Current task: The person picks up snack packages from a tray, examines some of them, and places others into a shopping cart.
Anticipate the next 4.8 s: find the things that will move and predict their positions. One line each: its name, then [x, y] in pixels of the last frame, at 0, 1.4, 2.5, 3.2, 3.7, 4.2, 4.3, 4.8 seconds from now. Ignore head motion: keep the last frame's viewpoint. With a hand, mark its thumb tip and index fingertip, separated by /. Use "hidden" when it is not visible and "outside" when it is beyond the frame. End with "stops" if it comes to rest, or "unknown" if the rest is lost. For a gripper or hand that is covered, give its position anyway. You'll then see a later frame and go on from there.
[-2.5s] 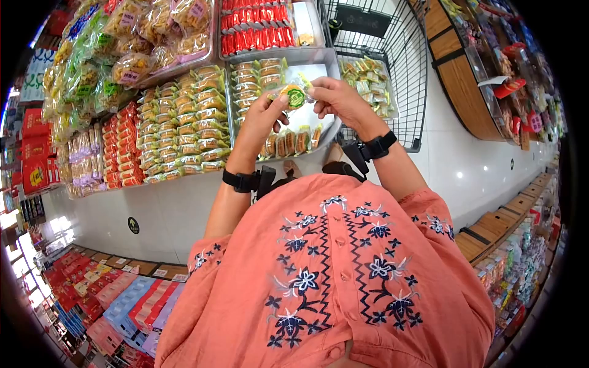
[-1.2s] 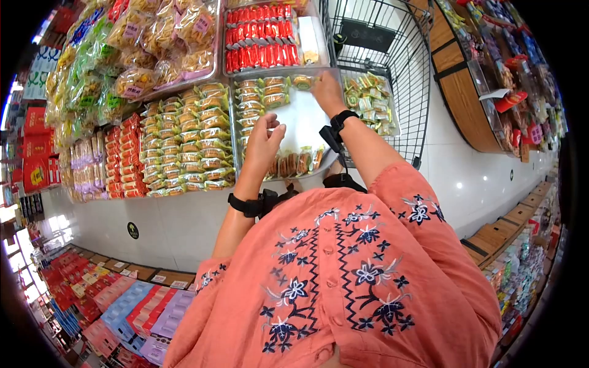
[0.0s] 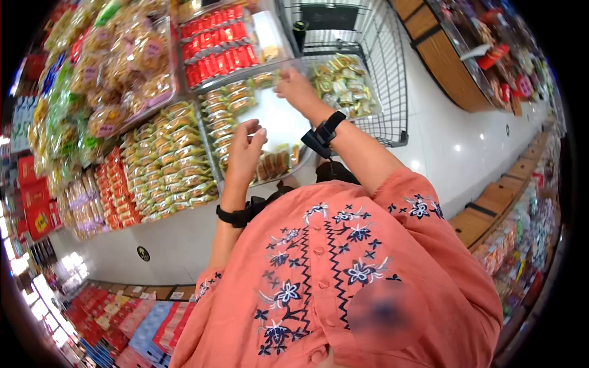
green-wrapped round pastry: hidden hidden [307, 101] [285, 116] [272, 86] [269, 84] [269, 84] [265, 86]
left hand: [262, 131]/[258, 122] [332, 87]/[332, 97] [305, 101]/[302, 95] [282, 122]/[276, 110] [269, 92]/[269, 82] [261, 85]/[262, 82] [261, 84]/[262, 81] [275, 110]/[271, 92]
right hand: [277, 81]/[278, 78] [366, 84]/[362, 84] [324, 86]/[321, 90] [299, 107]/[298, 107] [309, 102]/[305, 99] [289, 100]/[286, 96] [286, 101]/[285, 94] [277, 94]/[274, 83]

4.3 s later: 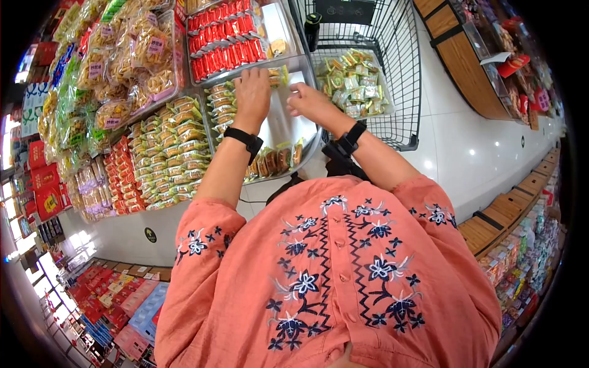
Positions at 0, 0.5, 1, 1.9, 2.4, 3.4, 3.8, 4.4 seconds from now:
green-wrapped round pastry: hidden hidden hidden hidden [375, 105] [380, 91] [348, 110] [276, 124]
left hand: [265, 81]/[266, 78] [278, 108]/[275, 89] [280, 106]/[275, 88] [314, 112]/[312, 112] [340, 102]/[338, 104] [344, 111]/[336, 90] [335, 126]/[337, 100] [271, 131]/[269, 118]
right hand: [290, 99]/[290, 91] [282, 91]/[280, 79] [281, 91]/[282, 78] [386, 88]/[383, 88] [381, 94]/[379, 94] [388, 87]/[383, 91] [367, 103]/[357, 111] [294, 114]/[293, 114]

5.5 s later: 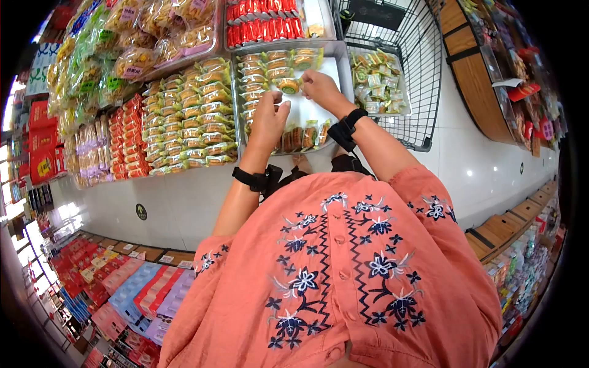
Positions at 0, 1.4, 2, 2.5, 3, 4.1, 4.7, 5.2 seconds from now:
green-wrapped round pastry: hidden hidden hidden hidden hidden [387, 88] [307, 100] [314, 92]
left hand: [288, 103]/[280, 94] [296, 91]/[283, 85] [329, 87]/[326, 85] [357, 84]/[352, 85] [361, 87]/[354, 89] [375, 107]/[380, 74] [310, 107]/[305, 93] [290, 89]/[294, 88]
right hand: [304, 85]/[303, 83] [300, 82]/[300, 78] [391, 62]/[386, 62] [388, 87]/[386, 87] [378, 83]/[376, 88] [399, 89]/[396, 85] [337, 100]/[333, 92] [333, 99]/[327, 100]

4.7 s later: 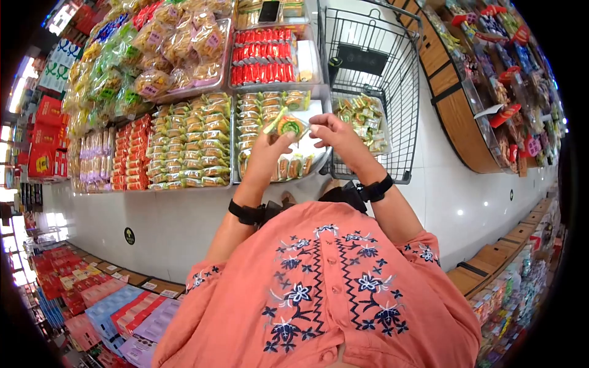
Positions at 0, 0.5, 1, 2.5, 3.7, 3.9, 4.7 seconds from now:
green-wrapped round pastry: [290, 127] [291, 121] [292, 133] [274, 125] stops
left hand: [292, 133]/[290, 123] [277, 118]/[281, 118] [284, 135]/[280, 135] [284, 128]/[277, 129] [295, 121]/[285, 122] [298, 122]/[287, 123] [293, 132]/[284, 132]
right hand: [314, 127]/[312, 123] [311, 127]/[307, 129] [304, 132]/[301, 127] [280, 125]/[286, 118] [378, 142]/[377, 144] [376, 145]/[374, 145] [372, 146]/[371, 145]

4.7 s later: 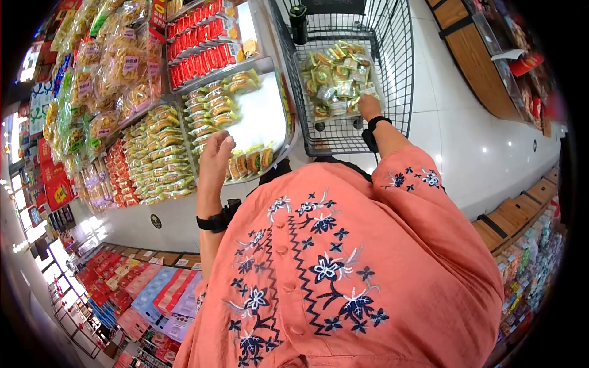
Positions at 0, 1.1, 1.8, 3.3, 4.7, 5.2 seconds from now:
green-wrapped round pastry: [356, 106] [353, 104] [270, 107] [226, 127] stops
left hand: [230, 138]/[227, 133] [251, 129]/[247, 122] [250, 122]/[258, 115] [227, 136]/[232, 139] [220, 135]/[228, 138] [230, 131]/[233, 127]
right hand: [360, 104]/[359, 102] [360, 90]/[361, 97] [286, 110]/[280, 113] [233, 130]/[236, 124] [279, 77]/[274, 78] [354, 87]/[352, 87]

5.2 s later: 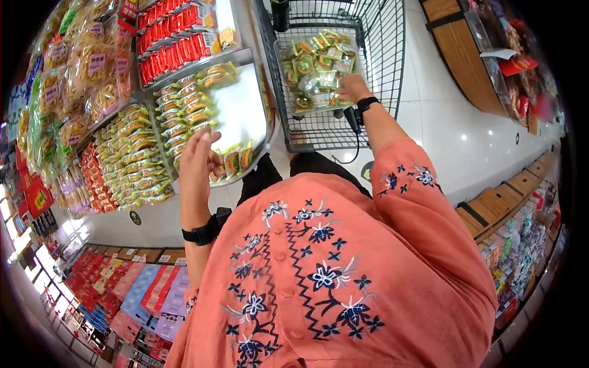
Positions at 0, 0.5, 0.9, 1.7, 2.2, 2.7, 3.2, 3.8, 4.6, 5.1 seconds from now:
green-wrapped round pastry: hidden [322, 98] [326, 88] [238, 113] [199, 139] [208, 138] [198, 140] [197, 138] [202, 135] [202, 135]
left hand: [205, 135]/[209, 129] [214, 140]/[217, 135] [220, 138]/[223, 134] [242, 119]/[244, 100] [188, 140]/[199, 130] [188, 161]/[192, 153] [200, 150]/[205, 143] [204, 145]/[210, 146] [207, 145]/[213, 139] [227, 139]/[231, 137]
right hand: [338, 79]/[336, 79] [330, 88]/[329, 88] [332, 80]/[332, 82] [265, 87]/[265, 92] [203, 131]/[208, 126] [215, 137]/[216, 127] [211, 136]/[215, 125] [211, 132]/[214, 130] [314, 49]/[312, 53] [326, 91]/[326, 88]

